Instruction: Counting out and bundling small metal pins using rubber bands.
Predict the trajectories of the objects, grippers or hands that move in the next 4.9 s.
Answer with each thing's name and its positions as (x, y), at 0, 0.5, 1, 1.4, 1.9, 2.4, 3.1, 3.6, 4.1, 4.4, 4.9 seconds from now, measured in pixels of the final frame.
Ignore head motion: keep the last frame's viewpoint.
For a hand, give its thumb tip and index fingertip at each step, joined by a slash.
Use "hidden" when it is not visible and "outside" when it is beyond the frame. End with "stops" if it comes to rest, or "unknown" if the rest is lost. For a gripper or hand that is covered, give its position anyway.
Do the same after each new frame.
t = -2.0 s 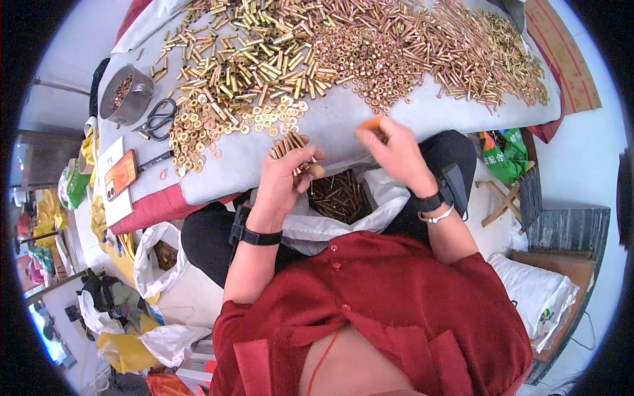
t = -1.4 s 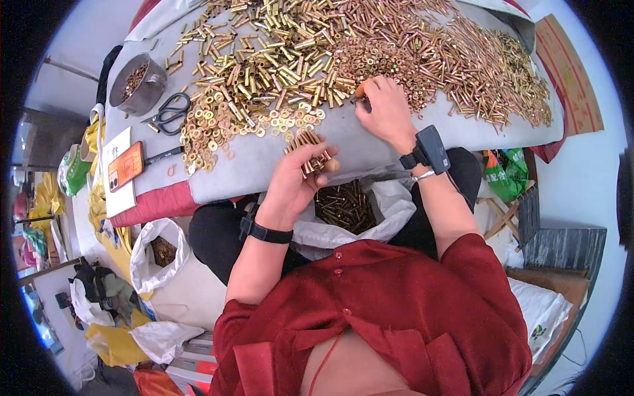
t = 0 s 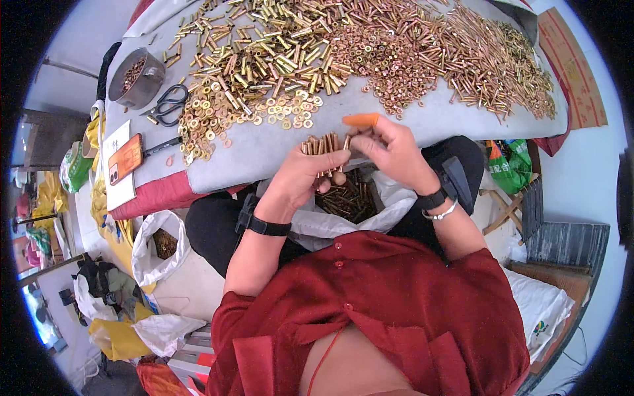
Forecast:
bundle of brass bolts: (323, 148) (278, 128) (306, 136) (313, 140) (304, 133) (312, 138) (330, 145) (347, 151) (352, 141) (329, 146) (313, 143)
brass sleeve pin: (347, 144) (338, 136) (329, 129) (340, 135) (330, 125) (338, 134) (357, 145) (355, 143) (354, 142) (353, 141) (342, 135)
left hand: (345, 153)/(344, 151) (298, 122)/(294, 122) (330, 139)/(323, 133) (341, 148)/(334, 138) (330, 135)/(319, 126) (337, 145)/(326, 133) (355, 156)/(345, 141) (345, 158)/(345, 141) (365, 149)/(356, 139) (350, 153)/(340, 140) (339, 147)/(328, 137)
right hand: (356, 144)/(350, 130) (326, 111)/(324, 101) (356, 110)/(356, 111) (349, 139)/(349, 129) (371, 95)/(367, 86) (349, 131)/(344, 122) (371, 143)/(363, 133) (372, 138)/(364, 131) (377, 122)/(371, 115) (361, 129)/(357, 126) (399, 111)/(350, 122)

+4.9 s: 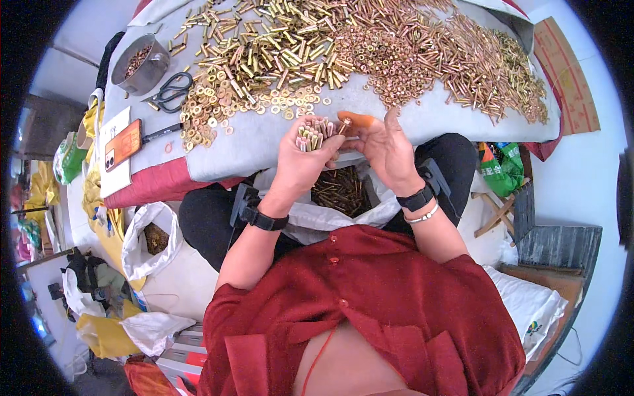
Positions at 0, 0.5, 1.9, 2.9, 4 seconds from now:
bundle of brass bolts: (314, 135) (328, 148) (309, 139) (301, 135) (302, 131)
left hand: (340, 139)/(329, 129) (350, 158)/(342, 154) (333, 139)/(333, 140) (327, 138)/(326, 135) (330, 134)/(318, 127)
right hand: (399, 107)/(351, 116) (343, 90)/(352, 86) (342, 127)/(332, 119) (334, 126)/(337, 122) (342, 122)/(334, 114)

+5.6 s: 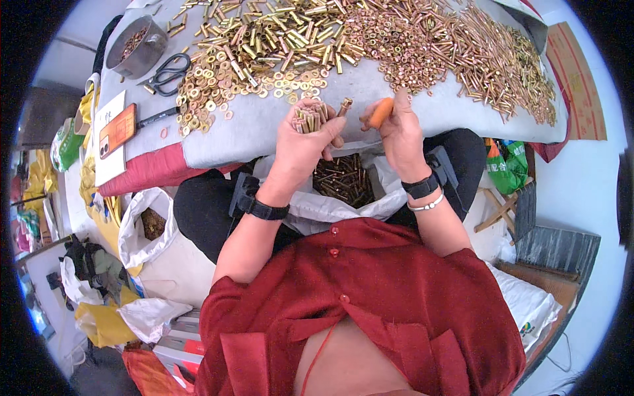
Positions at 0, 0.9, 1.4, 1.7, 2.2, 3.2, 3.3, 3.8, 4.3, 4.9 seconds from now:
bundle of brass bolts: (310, 118) (316, 125) (316, 126) (317, 129) (298, 124) (306, 123) (309, 122) (309, 121) (313, 124) (314, 125)
brass sleeve pin: hidden hidden (338, 101) (340, 102) (328, 113) (331, 118) (334, 118) (338, 114) (342, 122) (347, 116)
left hand: (344, 123)/(333, 116) (346, 135)/(342, 133) (340, 131)/(334, 129) (341, 136)/(335, 132) (325, 122)/(325, 124) (333, 125)/(334, 126) (335, 125)/(336, 125) (336, 123)/(328, 116) (341, 130)/(333, 122) (345, 127)/(336, 117)
right hand: (388, 96)/(357, 101) (335, 72)/(345, 56) (338, 110)/(338, 96) (339, 112)/(339, 89) (333, 95)/(330, 93) (341, 122)/(344, 111) (348, 132)/(351, 118) (410, 105)/(411, 100) (356, 117)/(348, 108) (371, 89)/(346, 109)

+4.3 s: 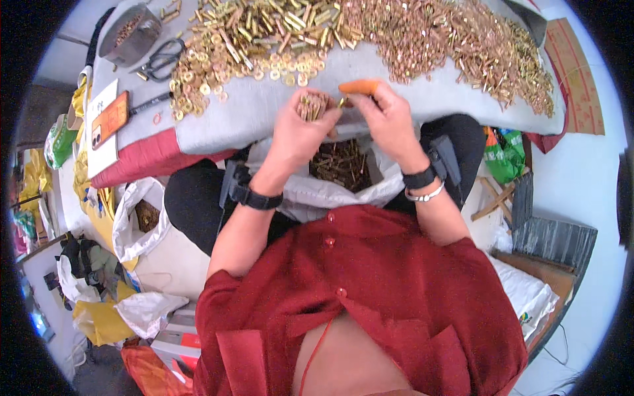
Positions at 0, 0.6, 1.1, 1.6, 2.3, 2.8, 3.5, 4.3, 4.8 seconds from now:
bundle of brass bolts: (311, 106) (312, 106) (301, 103) (334, 129) (304, 107) (313, 114) (289, 101) (312, 104) (299, 103)
brass sleeve pin: hidden hidden hidden hidden (349, 55) (333, 104) (312, 87) (338, 96) (328, 93)
left hand: (340, 111)/(332, 103) (344, 108)/(334, 98) (334, 104)/(323, 98) (353, 143)/(348, 137) (326, 105)/(326, 104) (337, 119)/(335, 117) (311, 94)/(314, 95) (337, 102)/(341, 105) (325, 100)/(323, 98)
right hand: (356, 98)/(347, 89) (372, 69)/(345, 90) (407, 78)/(358, 86) (339, 46)/(349, 38) (353, 65)/(355, 51) (354, 101)/(343, 92) (328, 61)/(331, 55) (345, 103)/(346, 92) (385, 82)/(391, 76)

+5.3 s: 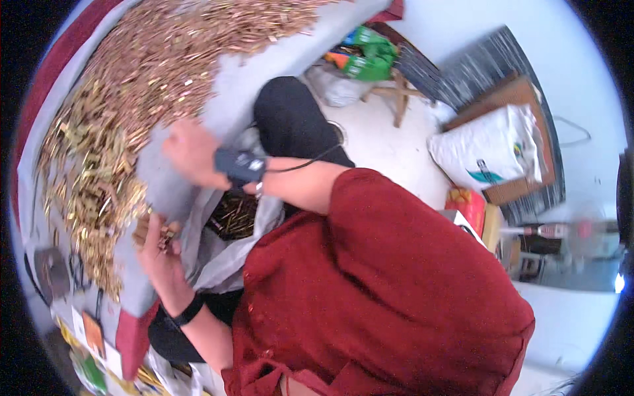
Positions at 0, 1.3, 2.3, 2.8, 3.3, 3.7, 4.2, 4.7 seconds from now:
bundle of brass bolts: (156, 234) (175, 184) (164, 182) (168, 179) (196, 184) (167, 206) (159, 212) (169, 207)
left hand: (150, 216)/(152, 213) (183, 178)/(172, 180) (177, 172)/(177, 172) (183, 170)/(182, 171) (200, 184)/(195, 181) (170, 194)/(177, 185) (161, 197)/(165, 190) (179, 193)/(178, 193)
right hand: (171, 143)/(178, 144) (184, 158)/(177, 155) (200, 98)/(179, 133) (193, 129)/(185, 136) (209, 158)/(221, 162) (168, 144)/(175, 134) (153, 148)/(151, 135) (166, 170)/(165, 163)

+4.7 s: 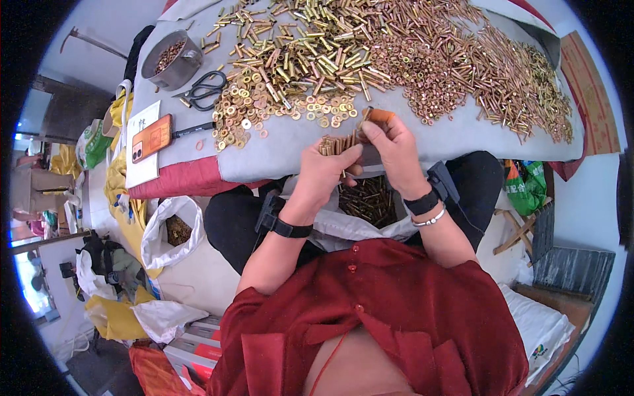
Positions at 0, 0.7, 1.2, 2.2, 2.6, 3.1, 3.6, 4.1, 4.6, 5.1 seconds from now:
bundle of brass bolts: (338, 147) (326, 142) (329, 141) (342, 135) (339, 129) (381, 126) (383, 123) (385, 130) (384, 125) (383, 121)
brass sleeve pin: (366, 116) (346, 124) (351, 131) (363, 127) (359, 123) hidden hidden hidden hidden hidden
left hand: (360, 147)/(354, 146) (349, 139)/(348, 138) (351, 141)/(350, 138) (364, 136)/(362, 131) (360, 129)/(358, 125) (387, 135)/(378, 129) (390, 135)/(381, 130) (389, 138)/(381, 133) (388, 138)/(379, 130) (389, 131)/(383, 125)
right hand: (368, 124)/(367, 117) (359, 115)/(367, 108) (358, 127)/(360, 126) (420, 126)/(433, 125) (388, 121)/(388, 116) (404, 124)/(401, 116) (396, 127)/(399, 116) (398, 125)/(404, 122) (406, 118)/(402, 116) (399, 110)/(399, 107)

